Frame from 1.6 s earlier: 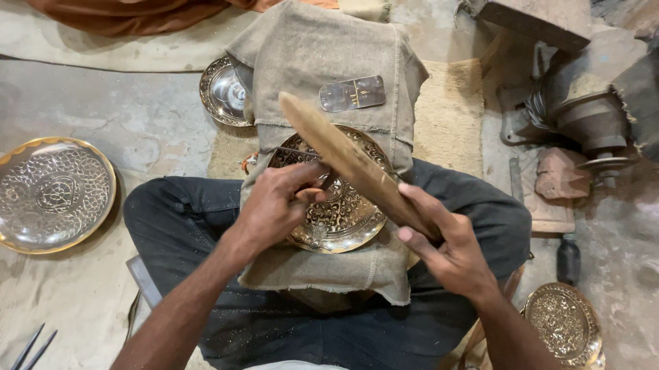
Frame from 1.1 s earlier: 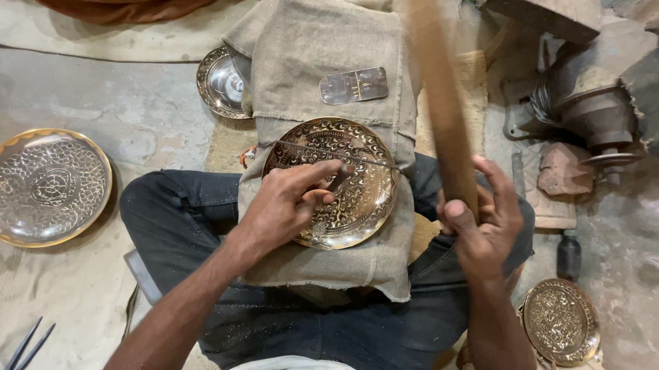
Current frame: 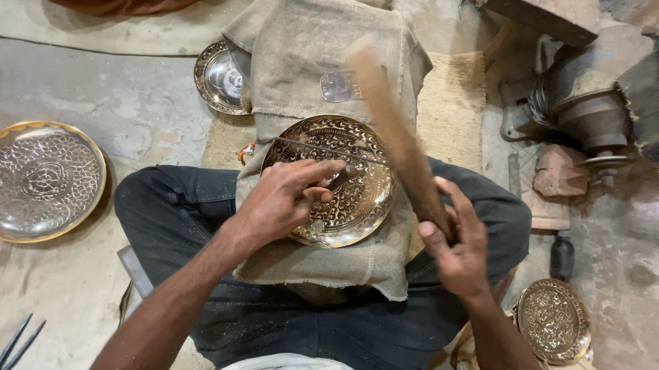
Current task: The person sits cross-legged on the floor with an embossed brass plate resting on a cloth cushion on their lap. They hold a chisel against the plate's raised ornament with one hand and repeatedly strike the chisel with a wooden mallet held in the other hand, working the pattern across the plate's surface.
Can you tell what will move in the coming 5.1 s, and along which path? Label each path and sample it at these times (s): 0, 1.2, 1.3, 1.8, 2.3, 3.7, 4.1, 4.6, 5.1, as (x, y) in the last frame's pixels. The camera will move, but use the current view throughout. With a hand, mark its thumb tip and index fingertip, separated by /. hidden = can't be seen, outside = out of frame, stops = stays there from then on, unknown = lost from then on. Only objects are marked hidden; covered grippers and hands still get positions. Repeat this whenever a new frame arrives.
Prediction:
long wooden mallet stick: (399, 142) (411, 155) (401, 154) (414, 156) (393, 178) (386, 121) (381, 140) (384, 147) (379, 163)
small dark metal chisel: (338, 181) (353, 186) (353, 185) (356, 186) (352, 187) (339, 175) stops
left hand: (330, 196)/(345, 168) (341, 197)/(360, 173) (328, 195)/(362, 169) (334, 193)/(366, 169) (332, 194)/(360, 177) (328, 192)/(338, 161) (329, 191)/(342, 156) (330, 189)/(345, 159) (336, 194)/(349, 167)
right hand: (420, 226)/(431, 186) (426, 226)/(442, 185) (435, 222)/(452, 180) (436, 226)/(456, 183) (431, 240)/(445, 196) (429, 200)/(441, 152) (426, 208)/(435, 161) (421, 219)/(428, 173) (422, 219)/(432, 177)

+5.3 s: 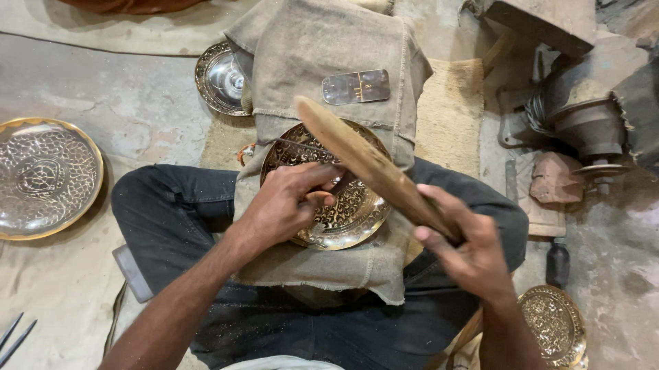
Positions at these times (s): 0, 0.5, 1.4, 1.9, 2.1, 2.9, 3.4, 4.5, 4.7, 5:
long wooden mallet stick: (377, 172) (405, 165) (396, 142) (399, 158) (439, 129) (390, 159) (379, 160) (423, 150) (388, 173) (434, 134)
small dark metal chisel: (341, 184) (341, 173) (345, 175) (346, 176) (348, 175) (351, 174) (349, 177) (353, 176) (345, 175) (274, 111)
left hand: (332, 199)/(343, 177) (324, 183)/(349, 161) (322, 181)/(355, 157) (322, 181)/(354, 157) (324, 180)/(355, 158) (324, 176)/(359, 162) (332, 183)/(359, 167) (335, 190)/(361, 167) (334, 186)/(361, 170) (281, 137)/(278, 96)
right hand: (420, 225)/(430, 183) (424, 238)/(451, 195) (422, 216)/(446, 174) (415, 226)/(429, 189) (419, 226)/(433, 188) (417, 225)/(436, 187) (413, 227)/(435, 190) (412, 241)/(429, 199) (410, 240)/(430, 198) (397, 220)/(421, 208)

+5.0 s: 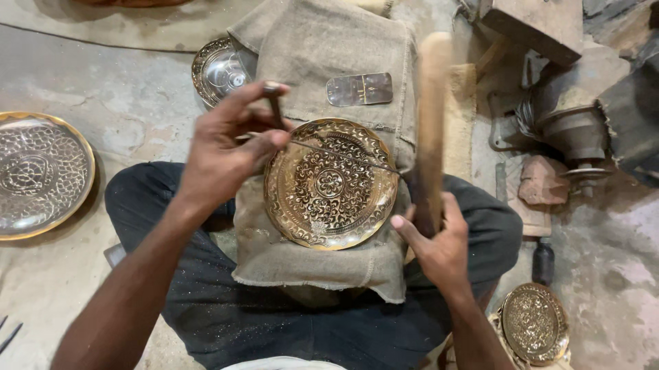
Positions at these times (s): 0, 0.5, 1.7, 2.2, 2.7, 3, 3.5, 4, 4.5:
long wooden mallet stick: (430, 138) (435, 91) (391, 133) (372, 167) (360, 175) (371, 165) (389, 155) (383, 167) (388, 155)
small dark metal chisel: (276, 111) (268, 141) (337, 204) (336, 201) (337, 204) (338, 202) (351, 201) stops
left hand: (283, 138)/(280, 97) (268, 167)/(265, 125) (337, 222)/(336, 184) (330, 217)/(333, 180) (328, 213)/(341, 189) (331, 215)/(339, 187) (350, 219)/(352, 179) (348, 219)/(349, 185) (351, 220)/(354, 185)
right hand: (394, 221)/(416, 210) (398, 169)/(424, 153) (417, 217)/(435, 168) (414, 210)/(402, 162) (422, 208)/(411, 163) (426, 212)/(415, 166) (435, 206)/(436, 157) (440, 216)/(435, 171) (434, 229)/(429, 185)

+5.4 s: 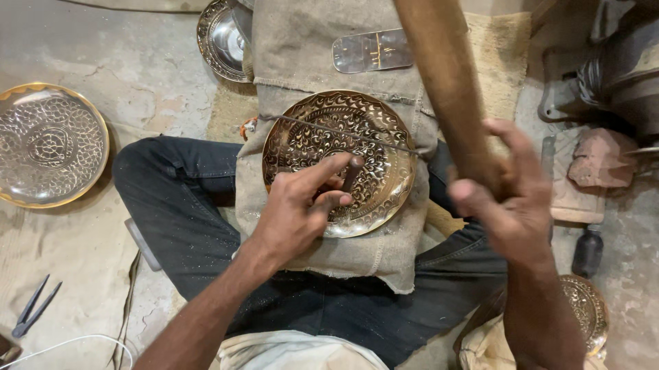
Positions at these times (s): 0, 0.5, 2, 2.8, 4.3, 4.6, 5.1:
long wooden mallet stick: (453, 87) (402, 116) (384, 157) (461, 84) (449, 100) (373, 144) (456, 98)
left hand: (340, 192)/(355, 160) (343, 190)/(357, 155) (345, 191)/(357, 166) (340, 183)/(349, 145) (331, 183)/(353, 150) (341, 182)/(354, 161) (332, 183)/(352, 151)
right hand: (454, 185)/(468, 134) (446, 212)/(451, 159) (446, 222)/(455, 170) (451, 178)/(476, 121) (461, 190)/(473, 137) (440, 206)/(450, 150) (451, 191)/(468, 138)

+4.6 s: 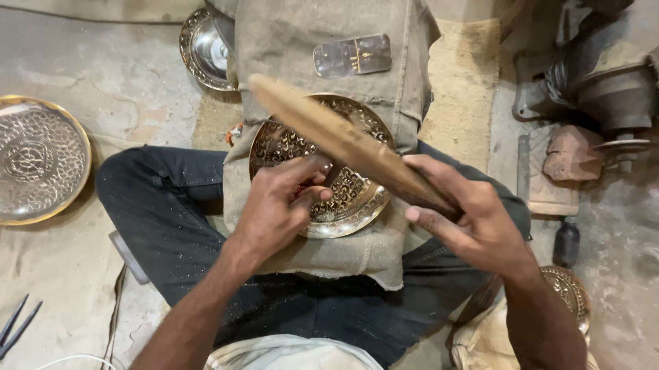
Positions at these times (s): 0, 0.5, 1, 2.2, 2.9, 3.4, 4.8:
long wooden mallet stick: (355, 148) (430, 103) (357, 151) (374, 96) (358, 105) (357, 101) (361, 96)
left hand: (326, 186)/(338, 165) (318, 187)/(335, 156) (320, 188)/(334, 166) (310, 192)/(319, 160) (313, 191)/(321, 158) (305, 193)/(324, 160) unknown
right hand: (421, 205)/(427, 151) (429, 190)/(443, 139) (421, 206)/(424, 156) (417, 181)/(423, 121) (418, 182)/(420, 126) (411, 202)/(401, 157) (385, 169)/(396, 128)

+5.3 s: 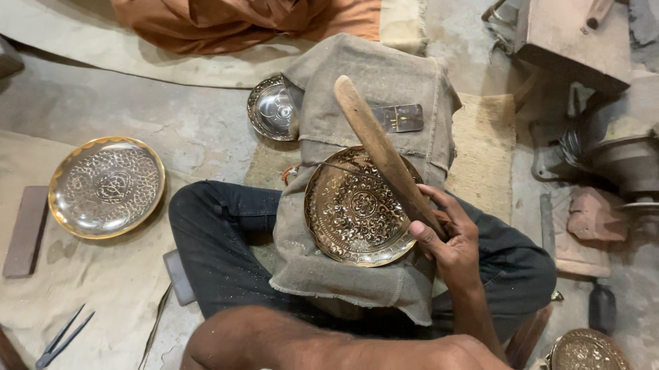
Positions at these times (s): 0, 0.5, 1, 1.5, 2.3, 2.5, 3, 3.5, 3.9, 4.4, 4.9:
long wooden mallet stick: (389, 160) (419, 161) (439, 178) (407, 173) (385, 168) (384, 165) (383, 156) (381, 169) (383, 164) (386, 173) (405, 149)
small dark metal chisel: hidden (327, 234) (358, 208) (357, 201) (355, 197) (355, 198) (356, 198) (357, 199) stops
left hand: outside (344, 246)/(342, 246) (353, 221)/(365, 202) (358, 215)/(362, 188) (345, 214)/(355, 181) (345, 215)/(354, 182) (351, 214)/(357, 182) (356, 213)/(357, 185) (359, 212)/(357, 181) (362, 212)/(362, 184) (363, 213)/(363, 182)
right hand: (413, 226)/(423, 189) (440, 239)/(454, 203) (432, 257)/(458, 218) (446, 248)/(463, 199) (438, 205)/(427, 164) (433, 207)/(424, 163) (435, 206)/(427, 162) (440, 219)/(426, 176) (443, 197)/(430, 157) (443, 195)/(434, 154) (443, 198)/(436, 156)

